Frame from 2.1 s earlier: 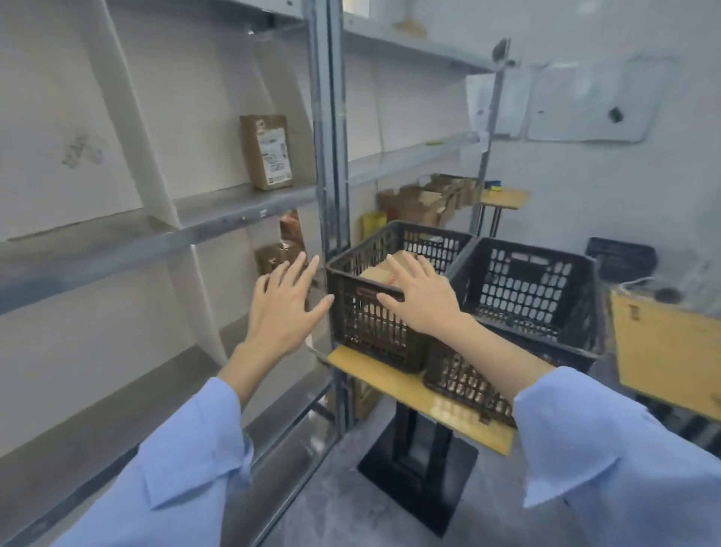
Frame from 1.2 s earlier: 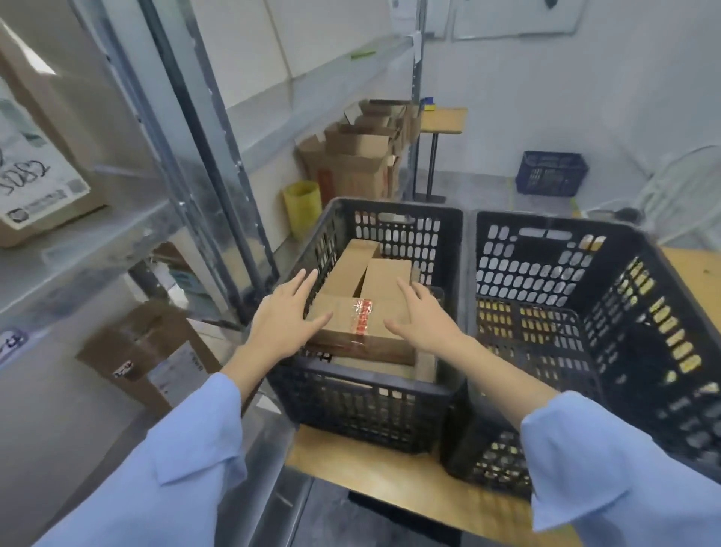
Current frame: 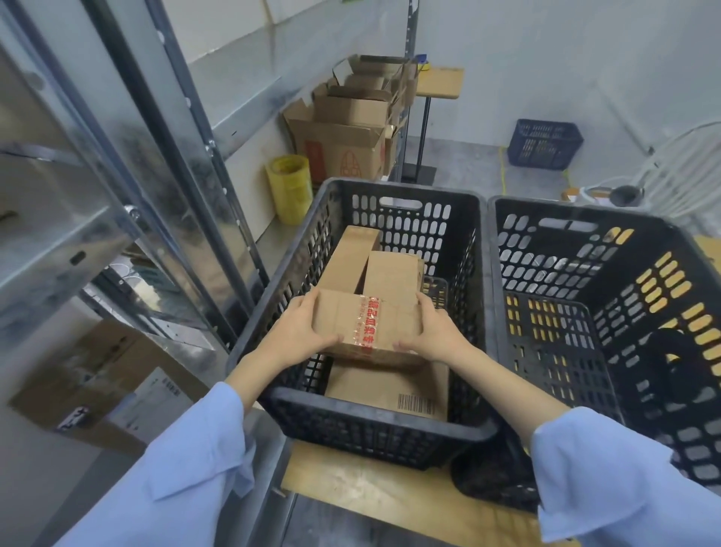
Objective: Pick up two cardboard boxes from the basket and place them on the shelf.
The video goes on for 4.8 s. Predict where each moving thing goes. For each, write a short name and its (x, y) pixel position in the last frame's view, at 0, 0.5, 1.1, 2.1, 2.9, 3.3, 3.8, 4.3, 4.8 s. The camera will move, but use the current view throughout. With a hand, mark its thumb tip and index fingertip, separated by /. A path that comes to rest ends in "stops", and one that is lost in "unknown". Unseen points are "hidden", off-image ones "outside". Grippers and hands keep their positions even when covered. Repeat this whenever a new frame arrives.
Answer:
long cardboard box with red-printed tape and 2-2 sticker: (367, 327) (372, 304) (383, 260) (146, 534) hidden hidden hidden hidden hidden
left hand: (344, 336)/(317, 284) (344, 301)/(301, 244) (339, 300)/(288, 264) outside unknown
right hand: (390, 346)/(418, 289) (408, 310)/(424, 278) (430, 277)/(455, 241) (275, 457)/(285, 349) unknown

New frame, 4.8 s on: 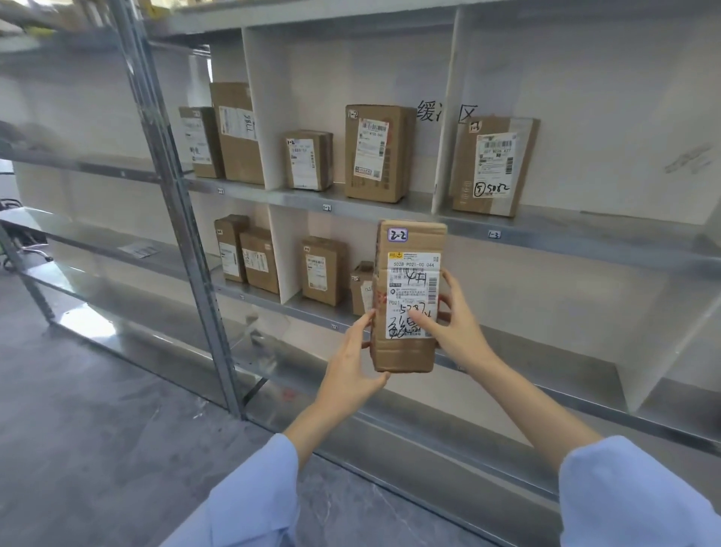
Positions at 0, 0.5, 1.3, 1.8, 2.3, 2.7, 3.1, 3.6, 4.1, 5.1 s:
long cardboard box with red-printed tape and 2-2 sticker: (407, 295) (397, 288) (395, 290) (379, 287) (359, 285) (337, 283) (329, 266) (330, 256) (331, 256) (331, 262)
left hand: (394, 370)/(373, 310) (387, 358)/(371, 301) (381, 358)/(373, 302) (367, 352)/(357, 299) (351, 346)/(338, 296) (329, 337)/(320, 295) (320, 310)/(313, 278) (300, 277)/(296, 257) (310, 254)/(310, 238) (308, 264)/(306, 247)
right hand: (407, 311)/(436, 266) (402, 302)/(431, 264) (404, 304)/(435, 270) (387, 300)/(417, 267) (368, 299)/(395, 265) (343, 298)/(367, 266) (332, 280)/(350, 260) (332, 272)/(352, 258) (335, 276)/(360, 266) (336, 283)/(360, 271)

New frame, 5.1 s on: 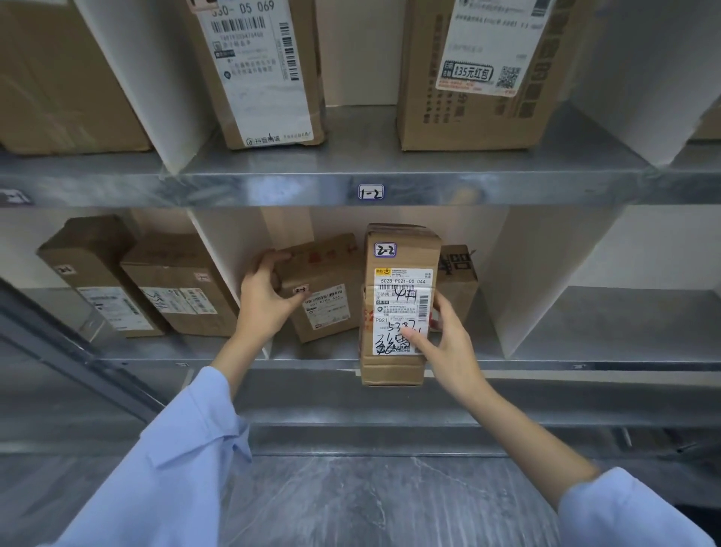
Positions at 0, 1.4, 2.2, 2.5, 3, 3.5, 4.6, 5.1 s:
long cardboard box with red-printed tape and 2-2 sticker: (399, 306) (328, 290) (334, 284) stops
cardboard box with red writing on top: (322, 288) (242, 409) (251, 407) (274, 408) (389, 445) (656, 489) (619, 285) (606, 277)
left hand: (309, 293)/(291, 260) (209, 424)/(184, 383) (220, 416)/(191, 374) (242, 417)/(213, 368) (356, 432)/(340, 366) (610, 451)/(602, 377) (543, 332)/(508, 297) (549, 343)/(516, 307)
right hand: (400, 328)/(427, 287) (333, 315)/(355, 285) (343, 331)/(356, 300) (357, 346)/(369, 309) (449, 452)/(462, 368) (661, 475)/outside (610, 287)/(631, 249) (599, 281)/(616, 239)

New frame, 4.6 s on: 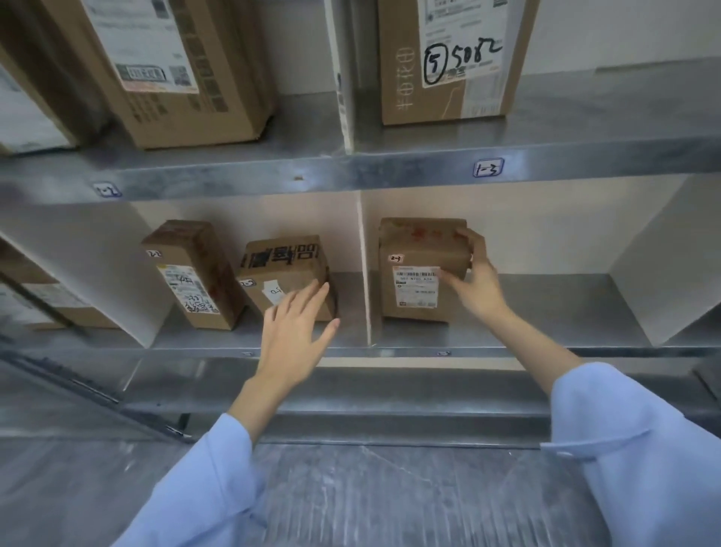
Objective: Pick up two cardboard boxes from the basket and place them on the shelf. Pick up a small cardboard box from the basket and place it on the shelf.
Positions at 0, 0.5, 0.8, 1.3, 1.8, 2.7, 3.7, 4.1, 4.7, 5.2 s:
left hand: (336, 317)/(325, 284) (345, 328)/(337, 294) (394, 345)/(393, 305) (700, 364)/(689, 291) outside outside outside outside outside outside
right hand: (437, 273)/(458, 233) (433, 267)/(456, 224) (477, 287)/(500, 252) outside unknown

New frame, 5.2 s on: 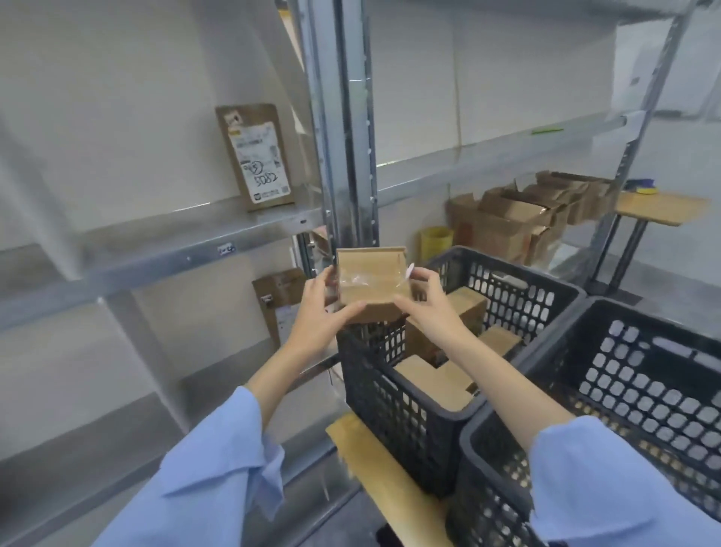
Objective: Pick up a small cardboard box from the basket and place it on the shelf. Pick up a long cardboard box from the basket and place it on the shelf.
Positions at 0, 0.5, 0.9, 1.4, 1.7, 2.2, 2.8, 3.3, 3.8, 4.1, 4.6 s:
small cardboard box with 2-3 sticker: (373, 284) (233, 321) (100, 369) outside outside outside (0, 444) (78, 427) (63, 434) stops
left hand: (364, 300)/(335, 264) (224, 359)/(186, 307) (101, 427)/(30, 363) outside outside outside outside outside outside outside (198, 412)/(202, 359)
right hand: (395, 295)/(410, 270) (261, 354)/(271, 301) (115, 410)/(151, 332) outside outside outside (17, 471)/(42, 406) (89, 457)/(111, 404) (87, 451)/(123, 401) (82, 456)/(119, 410) (245, 405)/(280, 360)

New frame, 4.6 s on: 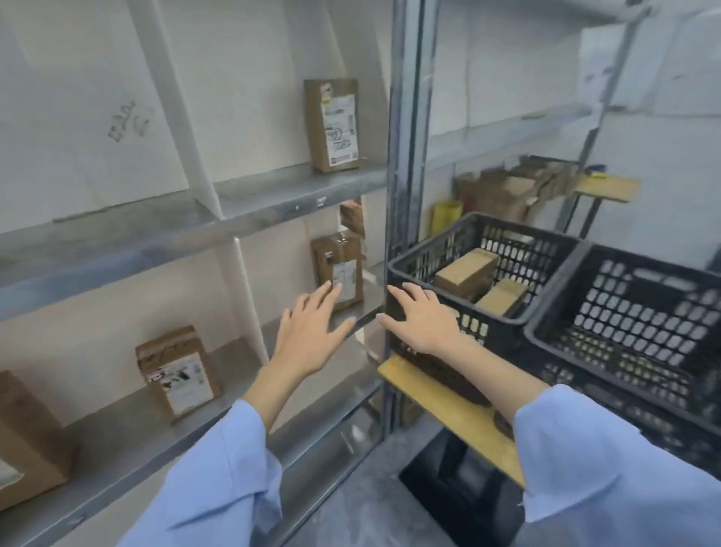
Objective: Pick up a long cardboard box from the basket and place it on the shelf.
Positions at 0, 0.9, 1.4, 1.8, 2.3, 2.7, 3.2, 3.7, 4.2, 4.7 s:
long plain cardboard box: (466, 272) (466, 272) (466, 273) (467, 279) (467, 281) (469, 272) (478, 227) (463, 202) (433, 215) (426, 233)
left hand: (352, 314)/(339, 280) (471, 257)/(463, 234) (459, 272)/(454, 247) (452, 287)/(450, 264) (457, 288)/(457, 268) (461, 277)/(460, 256) (476, 248)/(467, 214) (484, 238)/(456, 196) (451, 255)/(434, 215) (440, 269)/(418, 228)
right hand: (379, 311)/(390, 283) (488, 267)/(500, 251) (468, 278)/(489, 262) (452, 292)/(475, 273) (456, 294)/(476, 275) (461, 281)/(480, 264) (476, 251)/(495, 222) (477, 246)/(493, 203) (446, 257)/(460, 214) (452, 259)/(466, 228)

